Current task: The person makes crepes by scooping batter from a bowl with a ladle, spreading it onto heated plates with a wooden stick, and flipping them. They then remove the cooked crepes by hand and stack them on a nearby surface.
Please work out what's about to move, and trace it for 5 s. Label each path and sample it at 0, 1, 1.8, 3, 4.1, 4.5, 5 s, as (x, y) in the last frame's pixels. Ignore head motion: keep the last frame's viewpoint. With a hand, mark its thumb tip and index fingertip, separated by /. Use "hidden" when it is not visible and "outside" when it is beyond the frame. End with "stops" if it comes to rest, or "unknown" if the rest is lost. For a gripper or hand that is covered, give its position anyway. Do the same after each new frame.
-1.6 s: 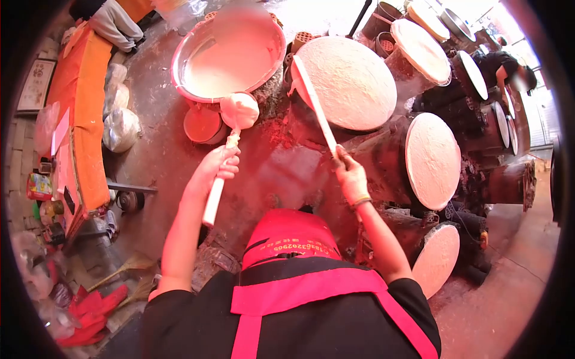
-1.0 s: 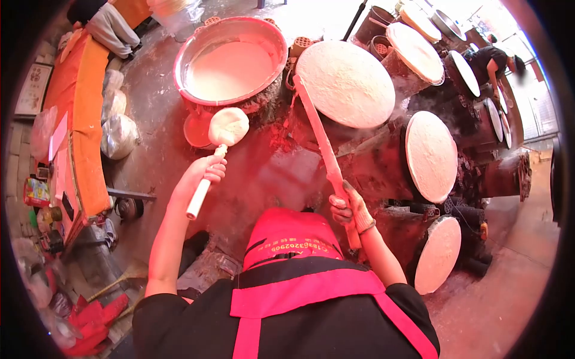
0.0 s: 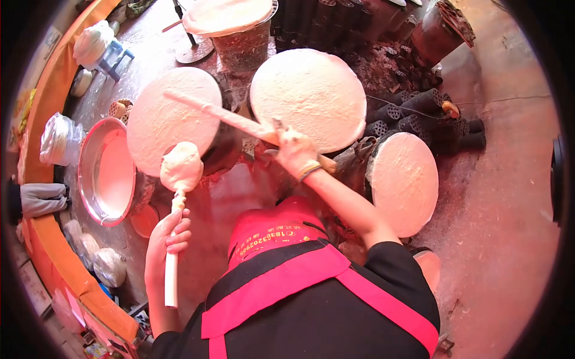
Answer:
metal ladle with pale handle: (178, 208) (154, 114) (126, 77) (343, 91) (206, 147) (223, 156) (236, 176)
long flat wooden stick: (247, 126) outside (265, 15) (363, 140) (344, 133) (318, 107) (327, 108)
large thin round crepe: (308, 99) outside (229, 10) stops
left hand: (175, 211)/(185, 212) (149, 116)/(161, 116) (127, 77)/(133, 78) (347, 92)/(342, 89) (224, 155)/(224, 157) (238, 165)/(237, 167) (257, 180)/(254, 176)
right hand: (275, 147)/(278, 126) outside (251, 23)/(251, 27) (353, 167)/(358, 157) (339, 142)/(341, 138) (327, 121)/(322, 117) (353, 126)/(343, 123)

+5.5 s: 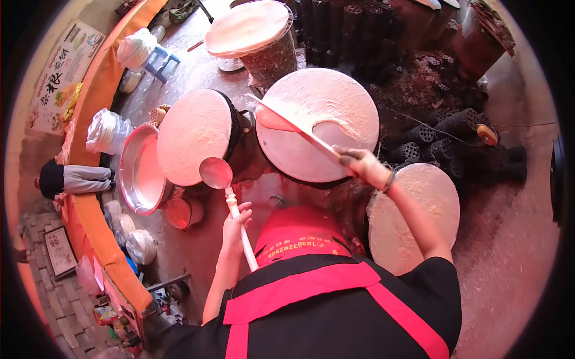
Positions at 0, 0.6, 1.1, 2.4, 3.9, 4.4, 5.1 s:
metal ladle with pale handle: (233, 205) (228, 198) (187, 193) (206, 209) (238, 212) (264, 162) (231, 194)
long flat wooden stick: (307, 133) (361, 163) (282, 184) (281, 185) (333, 181) (334, 198) (281, 191)
left hand: (249, 211)/(247, 203) (242, 207)/(244, 195) (193, 209)/(200, 200) (211, 228)/(219, 217) (241, 221)/(243, 217) (271, 163)/(268, 165) (238, 195)/(233, 196)
right hand: (340, 157)/(335, 149) (351, 180)/(354, 173) (258, 214)/(268, 202) (276, 200)/(280, 190) (323, 191)/(330, 183) (325, 219)/(334, 210) (286, 224)/(295, 213)

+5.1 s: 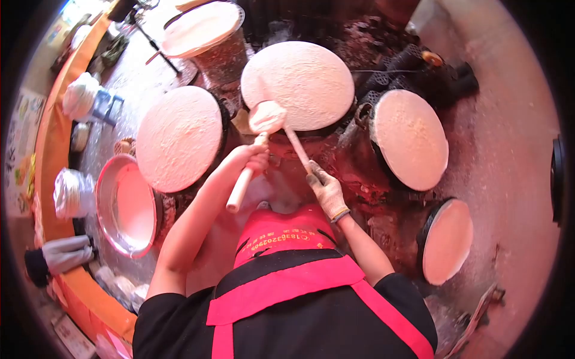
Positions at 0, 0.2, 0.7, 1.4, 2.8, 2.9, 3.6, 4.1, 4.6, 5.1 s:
metal ladle with pale handle: (257, 149) (229, 175) (276, 189) (391, 184) (417, 222) (420, 220) (419, 277) (383, 336) (262, 318) (125, 213)
long flat wooden stick: (295, 144) (341, 140) (384, 195) (439, 170) (459, 190) (469, 197) outside outside (407, 321) (139, 208)
large thin round crepe: (447, 241) (447, 241) (447, 241) (447, 241) (448, 245) (450, 248) outside outside outside outside
left hand: (265, 146)/(260, 150) (238, 177)/(234, 179) (278, 192)/(272, 194) (386, 182)/(393, 190) (418, 221)/(418, 225) (420, 220)/(419, 224) (419, 275)/(418, 281) (388, 333)/(389, 337) (263, 314)/(271, 320) (129, 224)/(128, 216)
right hand: (313, 172)/(315, 160) (328, 168)/(333, 159) (364, 239)/(381, 232) (425, 187)/(418, 188) (452, 211)/(456, 215) (459, 221)/(458, 224) outside outside (381, 329)/(384, 322) (158, 234)/(156, 218)

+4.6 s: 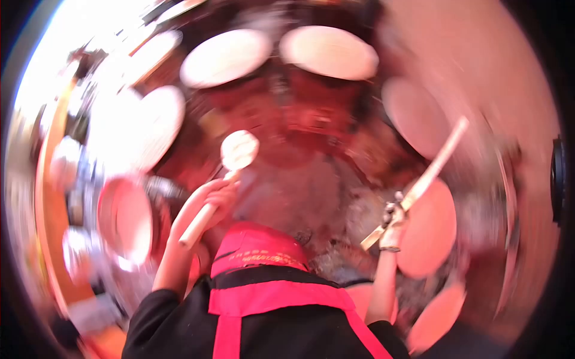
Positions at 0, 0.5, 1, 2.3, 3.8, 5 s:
metal ladle with pale handle: (222, 186) (122, 215) (131, 206) (77, 214) (443, 121) (376, 54)
long flat wooden stick: (420, 184) (129, 190) (129, 198) (165, 138) (433, 153) (429, 126)
left hand: (222, 181)/(230, 183) (127, 224)/(125, 217) (128, 205)/(127, 203) (76, 210)/(76, 214) (447, 123)/(445, 122) (379, 64)/(376, 65)
right hand: (398, 209)/(398, 202) (145, 198)/(143, 187) (141, 196)/(132, 193) (185, 171)/(182, 151) (418, 158)/(425, 160) (425, 127)/(426, 131)

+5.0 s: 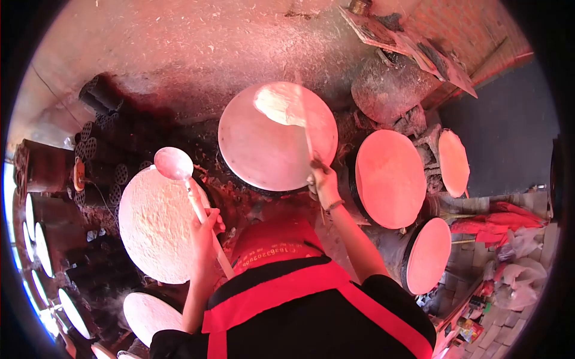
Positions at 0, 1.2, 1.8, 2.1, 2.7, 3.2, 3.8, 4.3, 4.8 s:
metal ladle with pale handle: (196, 203) (245, 238) (267, 257) (273, 241) (191, 297) (198, 298) (244, 276) (288, 259) (291, 246)
long flat wooden stick: (310, 148) (291, 126) (320, 150) (309, 157) (224, 172) (279, 200) (313, 186) (338, 162) (321, 179)
left hand: (215, 208)/(216, 211) (267, 239)/(268, 241) (288, 259)/(287, 257) (286, 251)/(288, 248) (198, 301)/(200, 295) (203, 299)/(204, 295) (251, 279)/(252, 271) (292, 261)/(293, 256) (293, 246)/(296, 244)
right hand: (314, 161)/(313, 154) (321, 134)/(313, 131) (369, 153)/(357, 155) (342, 179)/(333, 173) (230, 190)/(227, 183) (280, 216)/(277, 210) (318, 204)/(311, 198) (344, 176)/(337, 171) (329, 190)/(325, 180)

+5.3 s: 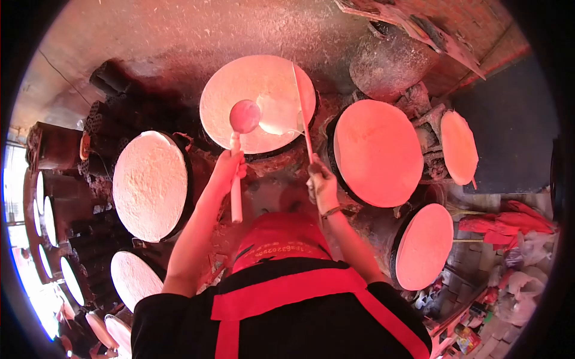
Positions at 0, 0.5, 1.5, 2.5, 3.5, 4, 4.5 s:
metal ladle with pale handle: (237, 153) (221, 158) (272, 224) (459, 174) (413, 149) (396, 125) (311, 167)
long flat wooden stick: (306, 135) (315, 130) (327, 118) (487, 182) (432, 184) (411, 185) (393, 176)
large thin round crepe: (378, 153) (378, 153) (381, 153) (462, 149) stops
left hand: (243, 152)/(242, 156) (225, 151)/(226, 159) (268, 222)/(277, 226) (455, 170)/(464, 175) (406, 148)/(409, 147) (389, 134)/(387, 134) (324, 173)/(316, 178)
right hand: (309, 165)/(310, 156) (310, 153)/(309, 147) (345, 150)/(353, 151) (478, 175)/(476, 177) (414, 228)/(422, 219) (403, 207)/(404, 199) (393, 198)/(392, 189)

